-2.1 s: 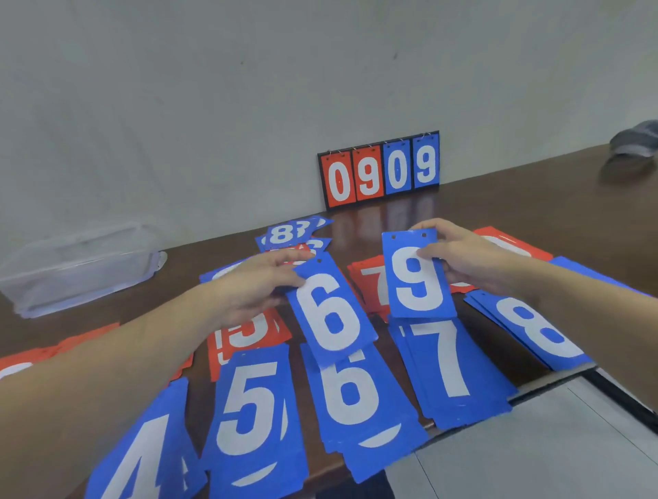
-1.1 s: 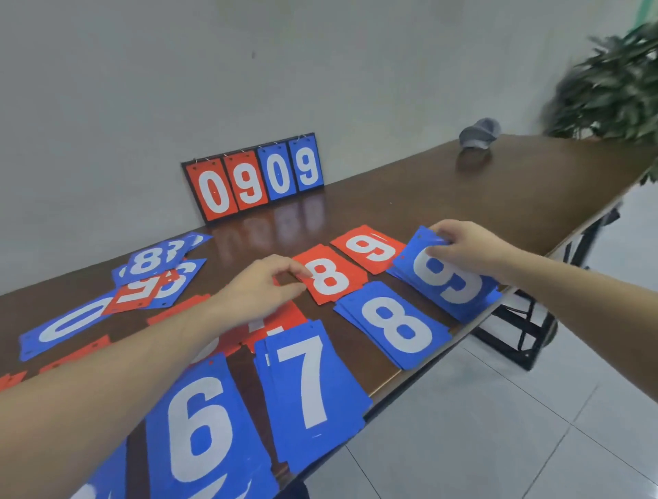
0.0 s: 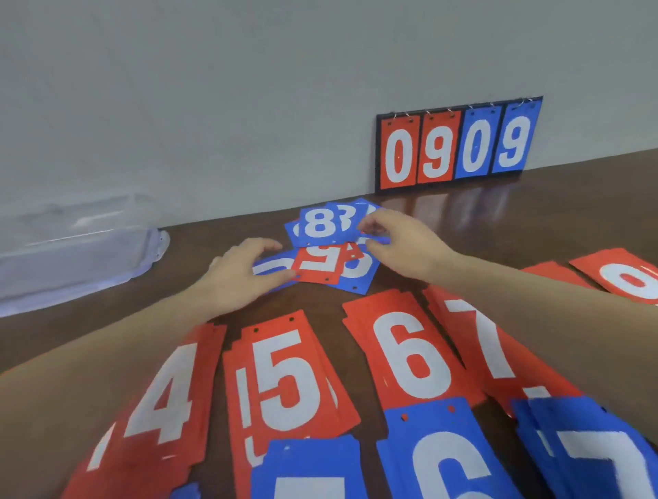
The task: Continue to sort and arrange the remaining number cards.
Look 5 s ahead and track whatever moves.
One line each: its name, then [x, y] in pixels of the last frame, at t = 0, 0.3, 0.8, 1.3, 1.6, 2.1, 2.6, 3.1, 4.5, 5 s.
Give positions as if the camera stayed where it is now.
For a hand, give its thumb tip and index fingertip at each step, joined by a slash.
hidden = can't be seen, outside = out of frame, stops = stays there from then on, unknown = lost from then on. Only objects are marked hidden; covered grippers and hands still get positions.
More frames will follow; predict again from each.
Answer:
blue 0 card: [273, 268] [243, 270] [249, 265] [209, 279] [175, 309] outside outside hidden hidden hidden
blue 8 card: [320, 223] [313, 223] [306, 230] [273, 228] [197, 250] outside outside outside outside outside
left hand: [297, 271]/[283, 248] [248, 278]/[238, 246] [248, 278]/[245, 244] [208, 292]/[214, 261] [148, 327]/[163, 269] outside outside unknown
right hand: [369, 240]/[359, 227] [307, 237]/[318, 209] [305, 243]/[301, 224] [303, 258]/[305, 203] [254, 281]/[243, 272] [46, 358]/[81, 335] outside outside [621, 333]/[627, 353] outside

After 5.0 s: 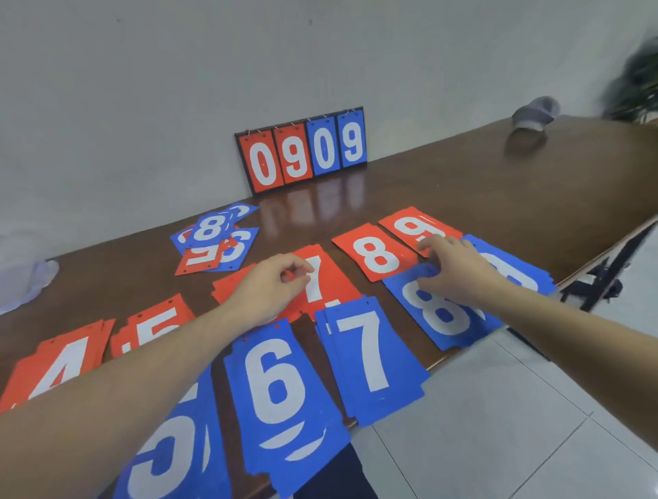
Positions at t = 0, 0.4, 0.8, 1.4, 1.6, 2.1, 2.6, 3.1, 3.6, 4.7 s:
blue 8 card: [436, 307] [391, 300] stops
red 5 card: [202, 257] [202, 257] [202, 257] [167, 263] [164, 260] [114, 252] [141, 280] [136, 268] [106, 284] [173, 328]
blue 8 card: [210, 227] [210, 227] [210, 227] [192, 236] [188, 230] [183, 215] [195, 244] [200, 228] [229, 261] [323, 255]
left hand: [307, 275]/[313, 271] [228, 259]/[231, 249] [197, 268]/[196, 245] [165, 270]/[158, 251] [159, 270]/[157, 249] [100, 281]/[94, 252] [121, 284]/[102, 275] [111, 287]/[112, 279] [68, 311]/[71, 277] [167, 299]/[182, 277]
right hand: [421, 281]/[418, 251] [335, 248]/[327, 237] [240, 234]/[234, 223] [192, 244]/[206, 224] [187, 240]/[196, 223] [187, 242]/[190, 205] [209, 272]/[213, 250] [229, 241]/[223, 245] [249, 270]/[263, 252] [334, 238]/[334, 231]

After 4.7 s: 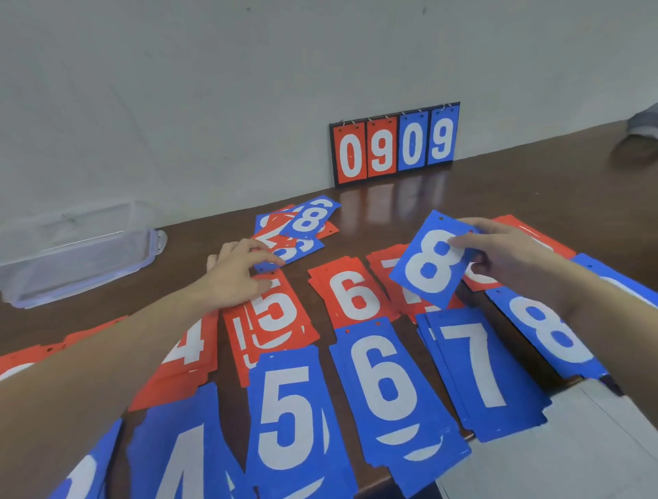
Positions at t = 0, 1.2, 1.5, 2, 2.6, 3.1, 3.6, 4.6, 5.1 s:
blue 8 card: [434, 259] [556, 340] [556, 340] [556, 340] [556, 340] [556, 340] [556, 340] [556, 340] hidden
red 7 card: [273, 238] [273, 238] [272, 236] [266, 241] [257, 226] [235, 229] [260, 259] [412, 278] [410, 282]
blue 8 card: [309, 219] [309, 219] [309, 219] [304, 224] [303, 225] [312, 210] [353, 224] [571, 265] [554, 314]
left hand: [273, 281]/[287, 262] [308, 249]/[305, 234] [280, 248]/[257, 231] [265, 249]/[257, 238] [251, 242]/[240, 219] [218, 245]/[205, 231] [234, 244]/[236, 238] [395, 254]/[390, 236] [385, 246]/[385, 234]
right hand: [447, 243]/[445, 235] [452, 248]/[448, 244] [363, 234]/[356, 228] [299, 238]/[310, 210] [294, 249]/[298, 227] [330, 218]/[328, 214] [384, 225]/[383, 225] [587, 258]/[592, 247] [528, 289]/[531, 251]

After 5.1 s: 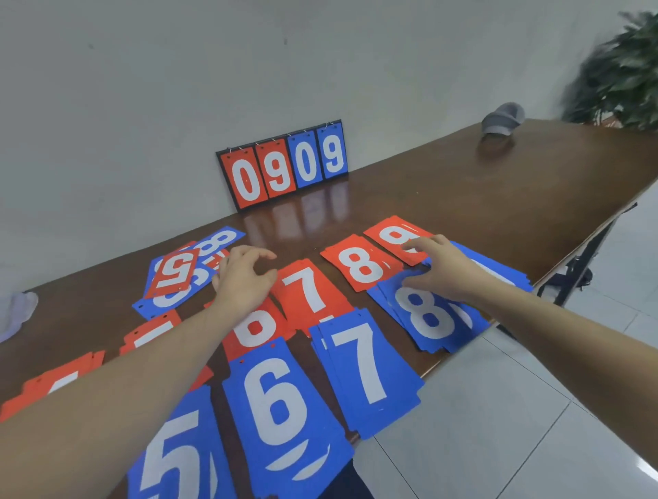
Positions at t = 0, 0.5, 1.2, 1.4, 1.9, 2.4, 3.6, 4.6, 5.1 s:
red 5 card: [176, 272] [172, 271] [172, 268] [170, 267] [146, 261] [128, 297] [153, 368] stops
blue 8 card: [217, 243] [217, 243] [213, 242] [210, 244] [227, 228] [235, 256] [356, 281] [408, 310] [408, 310]
left hand: [274, 267]/[274, 255] [177, 282]/[167, 270] [167, 283]/[156, 272] [161, 282]/[157, 270] [131, 282]/[120, 262] [95, 284]/[101, 282] [190, 319]/[199, 304] [196, 303]/[200, 285] [149, 307]/[134, 290]
right hand: [402, 282]/[402, 248] [284, 260]/[278, 259] [202, 248]/[220, 223] [204, 249]/[222, 225] [227, 242]/[236, 208] [236, 236]/[250, 247] [366, 265]/[360, 263] [334, 280]/[330, 270] [222, 264]/[212, 260]

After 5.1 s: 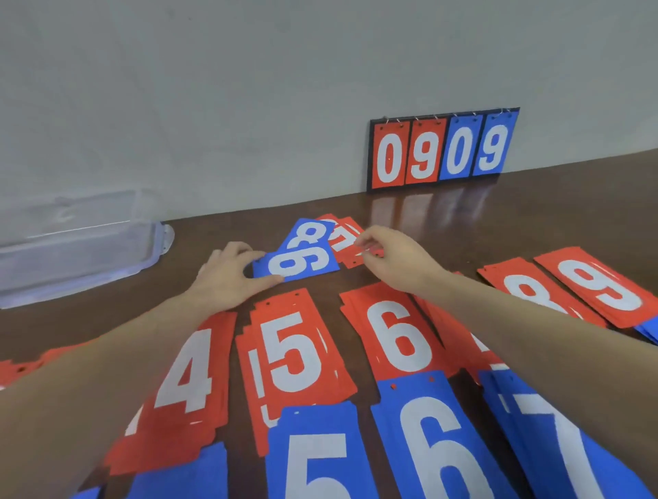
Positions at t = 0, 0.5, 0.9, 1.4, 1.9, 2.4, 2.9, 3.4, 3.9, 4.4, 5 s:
blue 9 card: [296, 263] [290, 264] [283, 262] [261, 248] [247, 310] [299, 324] [452, 344] [561, 379] outside outside outside
blue 8 card: [308, 235] [303, 237] [300, 235] [330, 228] [325, 319] [418, 269] [576, 287] [621, 361] [599, 379] stops
left hand: [281, 277]/[265, 252] [268, 277]/[261, 271] [264, 268]/[261, 254] [237, 254]/[223, 219] [220, 291]/[223, 274] [264, 288]/[266, 274] [413, 295]/[411, 275] [521, 326]/[512, 304] [626, 321]/[615, 290] outside [371, 252]/[369, 240]
right hand: [367, 252]/[356, 244] [305, 241]/[316, 220] [307, 242]/[315, 230] [327, 232]/[329, 192] [359, 280]/[348, 265] [449, 324]/[451, 277] [632, 323]/[654, 321] outside outside outside [481, 273]/[471, 266]

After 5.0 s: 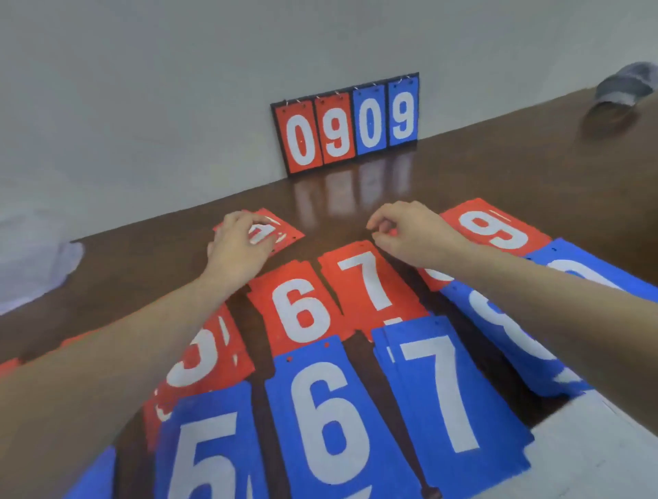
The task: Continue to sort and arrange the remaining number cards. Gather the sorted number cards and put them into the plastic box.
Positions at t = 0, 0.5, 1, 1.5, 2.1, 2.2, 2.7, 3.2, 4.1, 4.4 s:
red 5 card: [259, 233] [249, 231] [210, 253] [211, 255] [178, 249] [174, 250] [162, 330] [174, 353] hidden hidden
red 0 card: hidden [269, 227] [261, 232] [261, 214] [307, 232] [299, 224] [279, 249] [217, 301] outside outside
left hand: [274, 235]/[272, 224] [243, 242]/[239, 223] [209, 258]/[207, 233] [214, 263]/[210, 235] [196, 220]/[177, 224] [172, 216]/[170, 232] [135, 311]/[122, 276] [86, 351]/[75, 322] unknown
right hand: [377, 237]/[368, 232] [255, 256]/[266, 202] [262, 250]/[269, 226] [284, 223]/[272, 216] [302, 192]/[295, 195] [298, 189]/[291, 191] [281, 206]/[272, 207] [225, 261]/[206, 244] outside outside

